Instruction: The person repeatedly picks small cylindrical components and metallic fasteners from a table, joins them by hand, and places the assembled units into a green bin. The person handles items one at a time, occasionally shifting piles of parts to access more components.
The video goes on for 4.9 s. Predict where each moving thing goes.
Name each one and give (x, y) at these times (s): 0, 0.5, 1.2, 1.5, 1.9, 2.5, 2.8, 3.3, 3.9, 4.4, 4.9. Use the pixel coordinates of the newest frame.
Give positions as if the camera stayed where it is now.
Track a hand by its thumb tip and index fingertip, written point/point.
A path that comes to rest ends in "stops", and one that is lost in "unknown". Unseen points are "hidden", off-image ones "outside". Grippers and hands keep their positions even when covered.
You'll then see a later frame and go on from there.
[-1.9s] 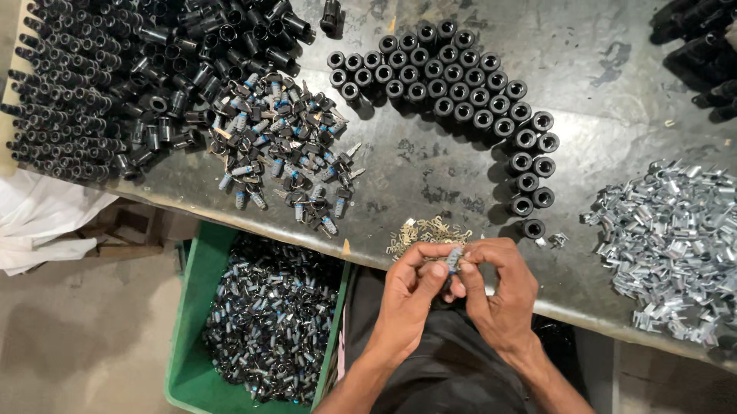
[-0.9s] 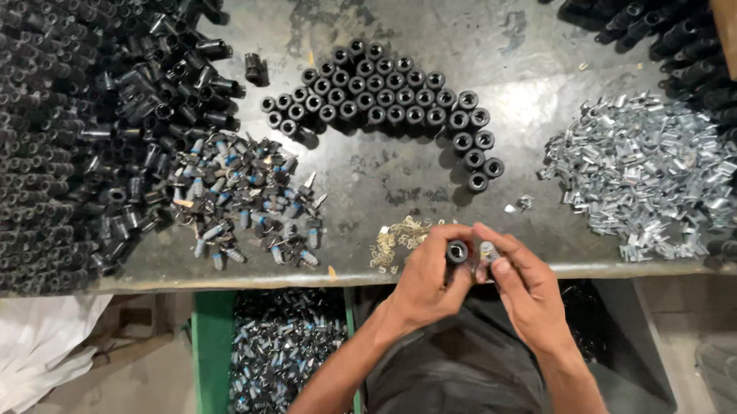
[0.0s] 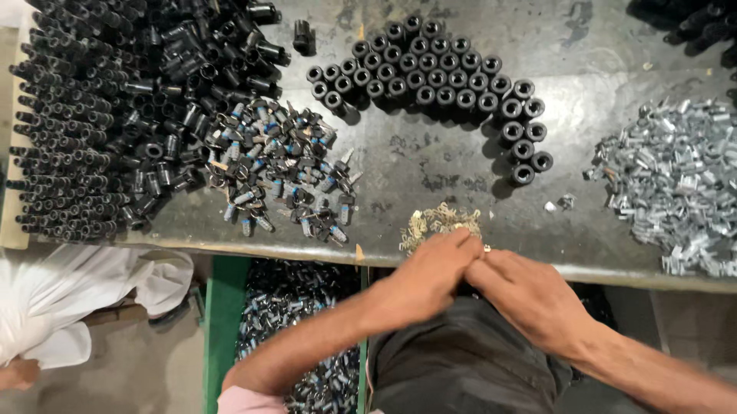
grey and blue lock core with key: hidden hidden (370, 234) (419, 248) (474, 247) (502, 225) (467, 244) hidden hidden hidden hidden
black cylindrical lock housing: (523, 175) (523, 175) (523, 175) (523, 175) (523, 175) (468, 227) (454, 242) (482, 277) (516, 319) hidden hidden
left hand: (458, 287)/(479, 261) (359, 219)/(337, 213) (367, 234)/(376, 223) (409, 251)/(416, 244) (464, 249)/(462, 247) (493, 222)/(477, 208) (458, 246)/(473, 221) (450, 270)/(460, 254) (526, 331)/(523, 296) (349, 204)/(332, 189) (336, 208)/(344, 206)
right hand: (485, 292)/(486, 278) (486, 333)/(472, 305) (416, 270)/(408, 256) (434, 248)/(438, 239) (478, 249)/(470, 236) (509, 237)/(502, 213) (474, 257)/(472, 238) (476, 284)/(482, 265) (532, 297)/(520, 292) (595, 347)/(579, 341) (430, 271)/(431, 259)

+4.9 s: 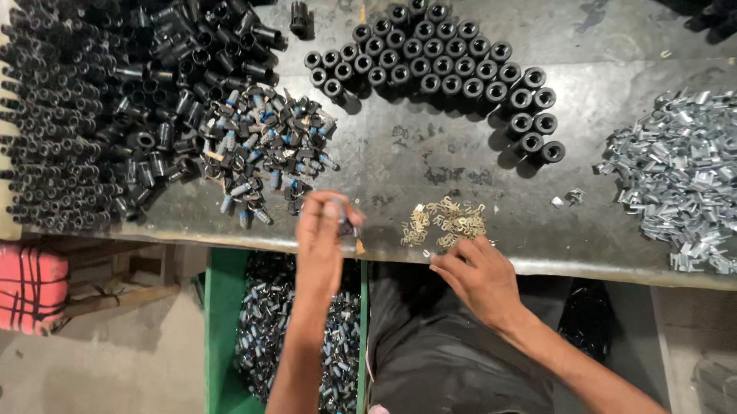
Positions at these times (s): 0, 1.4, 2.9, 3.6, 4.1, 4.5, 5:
grey and blue lock core with key: (339, 214) (481, 236) (501, 258) hidden hidden hidden hidden
grey and blue lock core with key: hidden hidden hidden (340, 166) (453, 234) (510, 226) (485, 204)
black cylindrical lock housing: (431, 83) (431, 83) (492, 261) hidden hidden hidden hidden
black cylindrical lock housing: (451, 85) (451, 85) (451, 85) (451, 85) (451, 85) (451, 85) (467, 186)
left hand: (337, 206)/(345, 203) (466, 225)/(466, 226) (484, 279)/(497, 222) (331, 153)/(342, 152) (438, 235)/(449, 226) (485, 195)/(481, 198) (464, 198)/(465, 172)
right hand: (434, 270)/(435, 258) (486, 233)/(475, 221) (507, 258)/(503, 247) (430, 273)/(433, 262) (470, 237)/(478, 227) (527, 216)/(504, 206) (494, 217)/(486, 189)

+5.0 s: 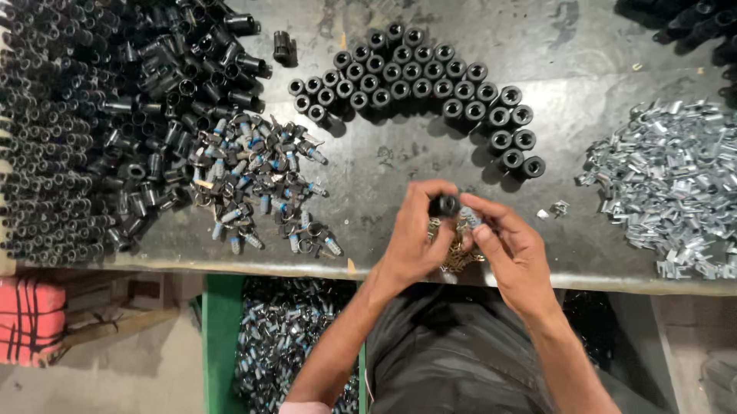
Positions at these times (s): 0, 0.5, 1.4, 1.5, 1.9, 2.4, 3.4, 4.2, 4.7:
grey and blue lock core with key: (313, 153) (313, 153) (306, 153) (314, 176) (389, 252) (424, 250) (486, 222) (473, 286) hidden
black cylindrical lock housing: (453, 108) (453, 108) (453, 108) (453, 108) (453, 108) (453, 108) (449, 212) (455, 296) hidden
left hand: (449, 214)/(448, 189) (448, 243)/(455, 227) (311, 152)/(315, 141) (310, 169)/(322, 159) (382, 248)/(395, 243) (419, 254)/(424, 240) (454, 225)/(456, 196) (443, 299)/(464, 254) (316, 179)/(313, 170)
right hand: (479, 232)/(471, 204) (472, 267)/(457, 253) (399, 275)/(397, 247) (385, 276)/(387, 242) (426, 256)/(421, 247) (440, 255)/(447, 244) (489, 235)/(474, 213) (472, 288)/(469, 265) (439, 302)/(434, 268)

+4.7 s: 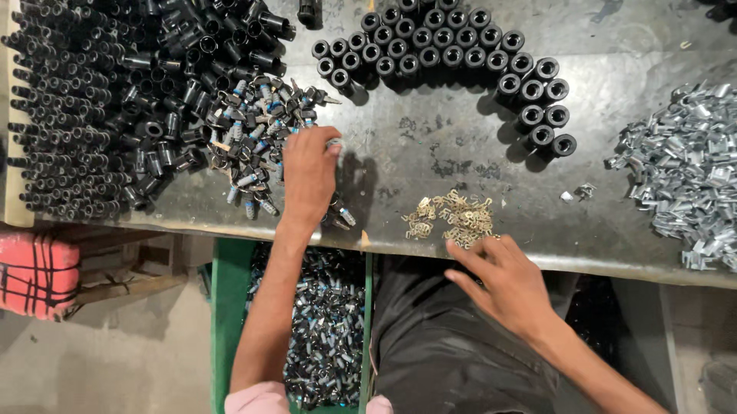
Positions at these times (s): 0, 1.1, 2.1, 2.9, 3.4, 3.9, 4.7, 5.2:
grey and blue lock core with key: (333, 145) (450, 226) (465, 226) hidden hidden hidden hidden hidden
grey and blue lock core with key: hidden hidden hidden hidden (308, 132) (450, 234) (456, 235) (481, 240)
black cylindrical lock housing: (409, 64) (409, 64) (454, 223) hidden hidden hidden hidden hidden
left hand: (335, 151)/(333, 141) (443, 234)/(447, 228) (445, 223)/(464, 206) (502, 316)/(524, 261) (308, 133)/(313, 123) (432, 234)/(444, 229) (443, 238)/(453, 231) (471, 246)/(478, 239)
right hand: (454, 280)/(450, 246) (460, 230)/(467, 218) (479, 244)/(471, 224) (574, 300)/(563, 284) (442, 267)/(438, 251) (479, 236)/(474, 231) (477, 240)/(484, 230) (489, 240)/(502, 236)

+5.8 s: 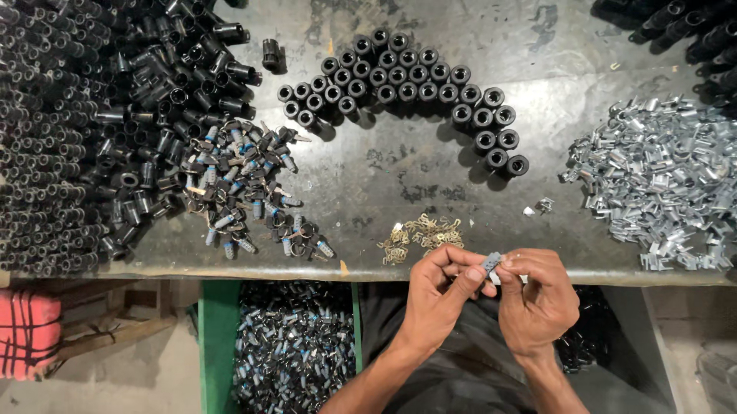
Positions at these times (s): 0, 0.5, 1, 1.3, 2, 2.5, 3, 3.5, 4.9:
grey and blue lock core with key: (492, 263) (502, 261) (519, 263) (577, 253) (468, 258) hidden hidden hidden hidden
black cylindrical lock housing: (496, 159) (496, 159) (496, 159) (498, 162) (455, 257) hidden hidden hidden hidden
bunch of grey and blue lock cores with keys: (246, 170) (246, 170) (246, 170) (246, 170) (246, 170) (246, 170) (247, 180) (308, 208) (308, 208)
left hand: (479, 271)/(483, 265) (491, 268)/(494, 262) (509, 273)/(511, 266) (507, 197)/(498, 181) (457, 256)/(465, 243) (524, 361)/(527, 303) (263, 160)/(236, 152) (249, 154)/(256, 142) (370, 248)/(367, 235)
right hand: (499, 264)/(512, 264) (513, 264)/(524, 265) (529, 263)/(539, 259) (588, 259)/(564, 246) (471, 268)/(475, 252) (570, 323)/(558, 310) (467, 366)/(450, 346) (471, 353)/(453, 334) (419, 293)/(421, 282)

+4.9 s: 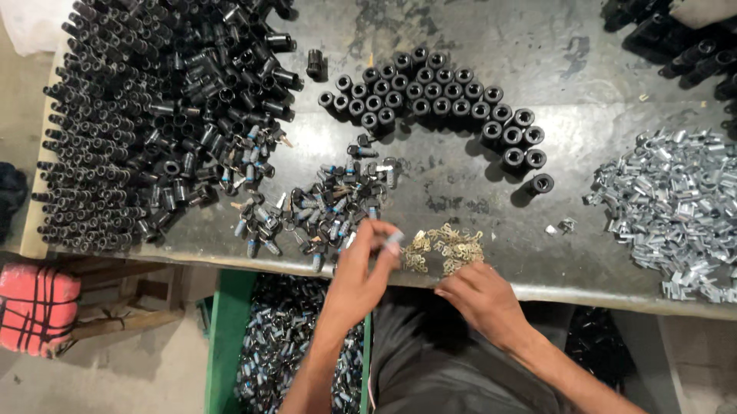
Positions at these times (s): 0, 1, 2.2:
grey and blue lock core with key: (391, 240) (555, 262) (502, 277)
black cylindrical lock housing: (541, 184) (541, 184) (491, 265)
left hand: (398, 246)/(396, 234) (509, 241)/(507, 234) (484, 277)/(491, 261)
right hand: (439, 297)/(442, 287) (564, 262)/(552, 255) (498, 284)/(507, 266)

